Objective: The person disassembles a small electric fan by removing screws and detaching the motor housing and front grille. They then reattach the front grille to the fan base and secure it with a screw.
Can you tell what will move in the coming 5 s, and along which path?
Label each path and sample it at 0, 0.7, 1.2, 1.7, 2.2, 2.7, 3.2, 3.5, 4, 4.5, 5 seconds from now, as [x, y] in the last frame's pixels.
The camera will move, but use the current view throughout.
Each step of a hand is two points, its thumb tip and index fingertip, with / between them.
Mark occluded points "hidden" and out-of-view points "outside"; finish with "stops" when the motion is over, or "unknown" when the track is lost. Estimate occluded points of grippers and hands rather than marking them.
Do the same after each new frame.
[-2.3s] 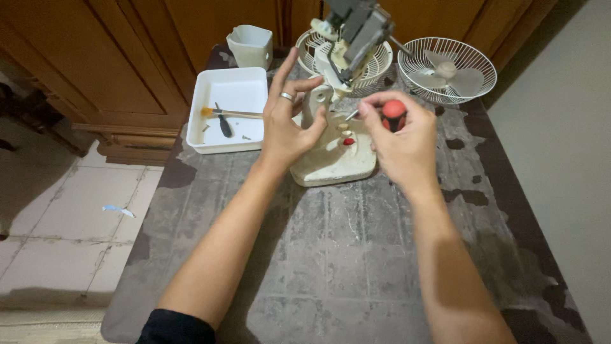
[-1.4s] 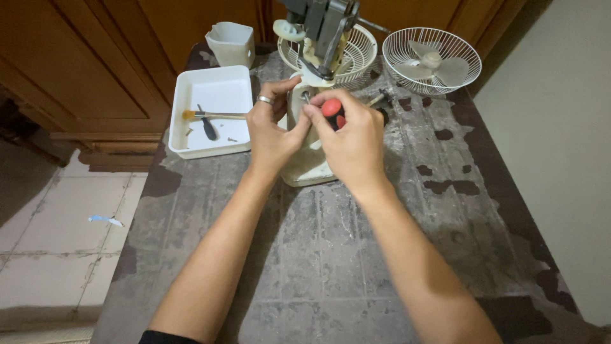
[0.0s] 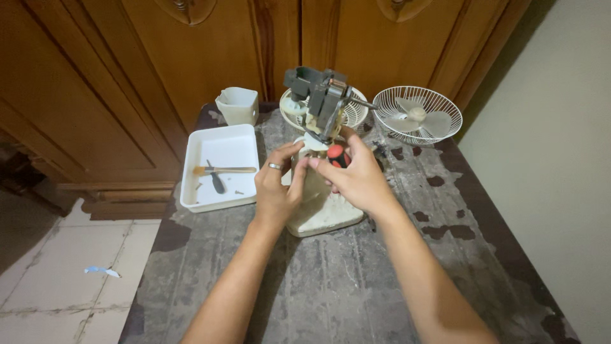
red and black screwdriver: [338, 159] [353, 162] [349, 162] [345, 160] [344, 165] stops
metal bolt: hidden hidden hidden hidden hidden [294, 197] [305, 166] [302, 164] [307, 165] stops
left hand: [304, 160]/[298, 144] [305, 162]/[300, 145] [305, 162]/[299, 144] [303, 162]/[297, 144] [289, 207]/[280, 192] [289, 204]/[289, 205] [305, 173]/[299, 178] [298, 180]/[298, 154] [305, 176]/[298, 173] [306, 166]/[301, 170] [312, 174]/[304, 164]
right hand: [316, 166]/[330, 135] [327, 157]/[326, 146] [325, 154]/[324, 143] [315, 156]/[319, 134] [310, 158]/[315, 135] [312, 160]/[318, 140] [313, 158]/[315, 138] stops

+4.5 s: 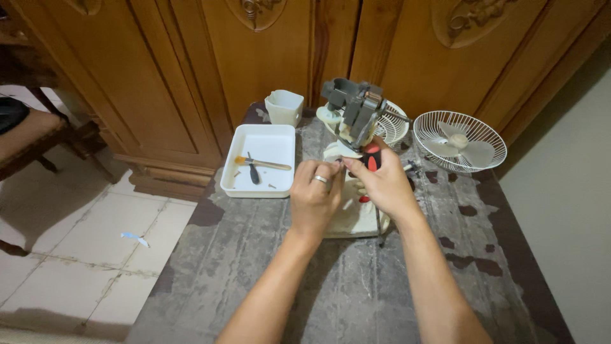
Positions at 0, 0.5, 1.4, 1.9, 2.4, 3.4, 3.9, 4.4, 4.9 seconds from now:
left hand: [340, 166]/[334, 170] [344, 175]/[339, 164] [343, 171]/[333, 139] [345, 171]/[332, 142] [345, 172]/[332, 141] [336, 173]/[327, 165] [327, 170]/[321, 162] [330, 173]/[321, 165] [332, 176]/[324, 169]
right hand: [346, 159]/[349, 141] [348, 160]/[350, 142] [350, 161]/[355, 146] [352, 161]/[354, 141] [353, 161]/[352, 145] [347, 152]/[353, 147] [344, 149]/[349, 140] [340, 149]/[346, 141] [334, 152]/[342, 140]

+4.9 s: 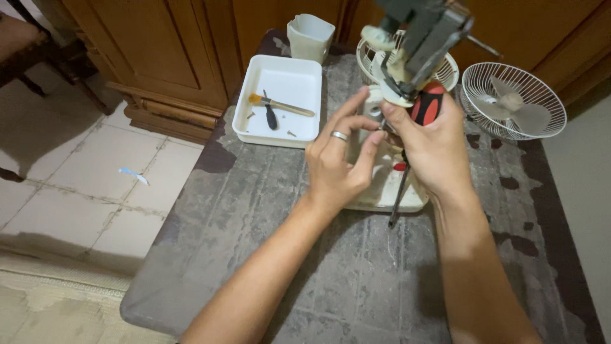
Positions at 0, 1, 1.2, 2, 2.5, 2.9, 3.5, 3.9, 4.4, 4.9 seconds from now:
red and black screwdriver: [415, 134] [417, 137] [418, 138] [420, 148] [421, 141] [423, 143] [507, 183] [539, 198] [542, 200] [512, 203]
fan base with exposed motor: [390, 110] [389, 116] [387, 114] [398, 124] [402, 119] [403, 123] [408, 121] stops
metal bolt: [384, 125] [379, 118] [380, 113] [382, 125] [392, 120] [399, 125] [411, 131] [419, 135] [420, 133] [410, 132]
left hand: [377, 134]/[370, 124] [376, 128]/[367, 121] [380, 122]/[367, 116] [382, 136]/[376, 92] [387, 128]/[385, 87] [391, 132]/[388, 96] [408, 138]/[400, 106] [410, 139]/[401, 109] [414, 140]/[403, 110] [407, 135]/[403, 103]
right hand: [385, 103]/[396, 88] [390, 106]/[400, 94] [391, 107]/[400, 91] [393, 117]/[399, 89] [398, 114]/[399, 97] [403, 119]/[400, 106] [544, 177]/[547, 167] outside [610, 230]/outside [557, 238]/[576, 222]

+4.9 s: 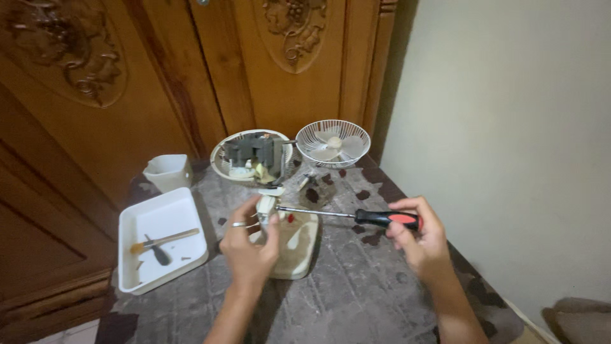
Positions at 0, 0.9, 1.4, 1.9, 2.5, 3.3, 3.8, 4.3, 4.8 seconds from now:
red and black screwdriver: [361, 217] [359, 219] [360, 220] [361, 220] [363, 219] [361, 220] [361, 219] [362, 221] [350, 188]
right hand: [392, 224]/[395, 209] [394, 229]/[391, 214] [395, 232]/[399, 211] [399, 225]/[398, 212] [406, 225]/[404, 214] [396, 231]/[396, 219] [397, 227]/[400, 218] [395, 230]/[401, 215] [379, 190]/[373, 180]

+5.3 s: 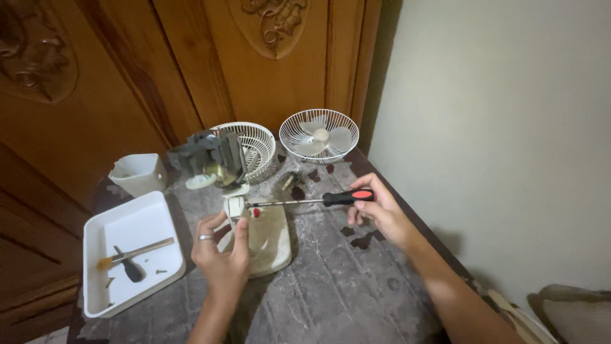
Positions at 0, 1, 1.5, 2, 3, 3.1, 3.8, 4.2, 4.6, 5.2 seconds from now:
red and black screwdriver: [327, 200] [335, 207] [336, 199] [333, 202] [339, 219] [339, 214] [336, 215] [336, 216] [336, 216] [327, 223]
fan base with exposed motor: [240, 208] [242, 208] [243, 208] [242, 210] [243, 212] [243, 213] [241, 213] [241, 212] [240, 212] [240, 221]
metal bolt: [247, 205] [254, 207] [255, 207] [253, 209] [255, 214] [254, 215] [249, 214] [249, 213] [249, 214] [240, 224]
left hand: [242, 219]/[227, 213] [245, 221]/[233, 213] [246, 220]/[235, 211] [247, 220]/[230, 211] [247, 224]/[229, 204] [247, 225]/[229, 204] [246, 224]/[227, 205] [245, 224]/[228, 208] [245, 224]/[228, 211] [203, 191]/[215, 186]
right hand: [358, 202]/[352, 190] [369, 201]/[359, 199] [377, 194]/[367, 192] [376, 195]/[361, 181] [376, 214]/[367, 221] [378, 214]/[375, 208] [371, 221]/[374, 207] [371, 211]/[373, 217] [368, 214]/[364, 213] [364, 235]/[357, 216]

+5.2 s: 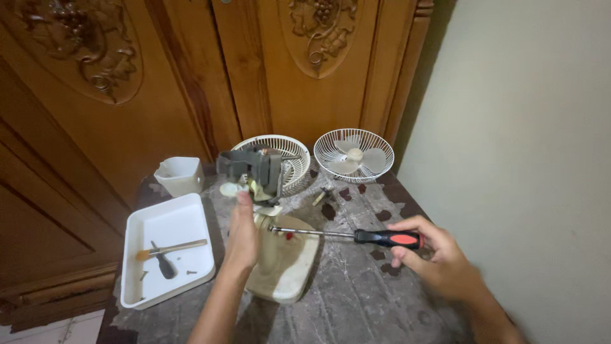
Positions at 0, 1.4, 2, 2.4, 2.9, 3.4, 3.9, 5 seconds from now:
metal bolt: [271, 228] [279, 220] stops
left hand: [239, 192]/[249, 187] [245, 206]/[274, 191] [248, 207]/[280, 193] [249, 203]/[283, 194] [263, 219]/[257, 213] [269, 224]/[259, 217] [268, 223]/[260, 215] [268, 228]/[256, 221]
right hand: [397, 253]/[391, 232] [400, 252]/[401, 238] [402, 252]/[400, 239] [404, 241]/[402, 248] [400, 245]/[397, 231] [403, 246]/[404, 225] [403, 246]/[398, 235] [397, 236]/[392, 234]

